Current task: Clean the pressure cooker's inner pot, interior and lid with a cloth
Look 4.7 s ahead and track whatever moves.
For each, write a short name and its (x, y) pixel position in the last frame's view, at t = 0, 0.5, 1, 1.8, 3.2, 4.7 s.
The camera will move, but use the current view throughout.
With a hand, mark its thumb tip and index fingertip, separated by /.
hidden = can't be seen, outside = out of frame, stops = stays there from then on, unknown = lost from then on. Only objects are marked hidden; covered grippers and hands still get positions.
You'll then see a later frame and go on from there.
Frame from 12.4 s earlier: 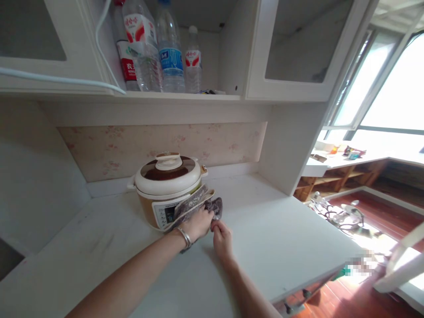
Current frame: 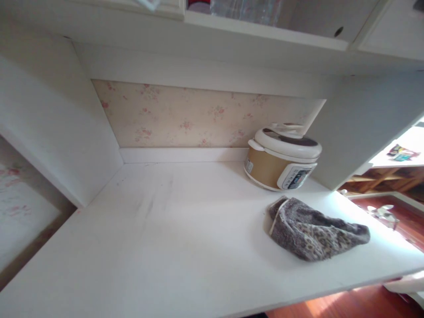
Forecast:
grey-brown patterned cloth: (314, 231) (314, 231) (314, 231) (314, 231) (314, 231) (102, 240)
gold and white pressure cooker body: (278, 167) (278, 167) (278, 167) (277, 168) (158, 184) (158, 184)
white and brown cooker lid: (288, 141) (288, 141) (288, 141) (284, 141) (153, 145) (153, 145)

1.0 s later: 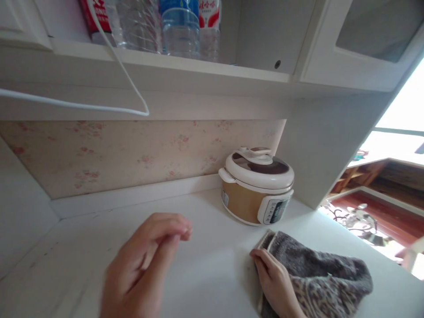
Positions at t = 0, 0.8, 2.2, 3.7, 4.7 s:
grey-brown patterned cloth: (315, 278) (315, 278) (315, 278) outside outside
gold and white pressure cooker body: (255, 200) (252, 203) (79, 270) stops
white and brown cooker lid: (260, 168) (254, 170) (70, 209) stops
left hand: (170, 243)/(177, 234) (228, 179)/(226, 188) outside outside (150, 307)/outside
right hand: (254, 256)/(249, 257) (247, 247)/(246, 256) (245, 252)/(245, 260) unknown

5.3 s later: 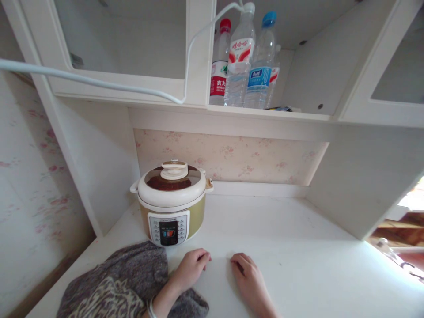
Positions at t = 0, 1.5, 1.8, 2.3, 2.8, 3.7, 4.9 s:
right hand: (235, 262)/(229, 265) (234, 263)/(228, 266) (233, 263)/(228, 266) (233, 263)/(228, 267) (233, 263)/(228, 267) (234, 264)/(228, 267) (222, 269)/(219, 256)

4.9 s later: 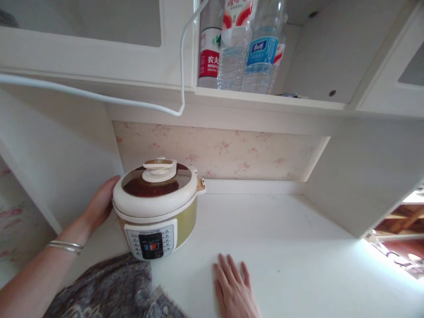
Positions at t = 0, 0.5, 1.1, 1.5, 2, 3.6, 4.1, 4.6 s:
gold and white pressure cooker body: hidden (169, 225) (212, 217) (211, 218) (212, 212) stops
white and brown cooker lid: hidden (168, 186) (214, 183) (214, 185) (212, 186) hidden (294, 225) (294, 236)
right hand: (216, 284)/(212, 266) (210, 286)/(211, 262) (211, 282)/(211, 267) (235, 200)/(233, 213) (200, 165)/(205, 163) unknown

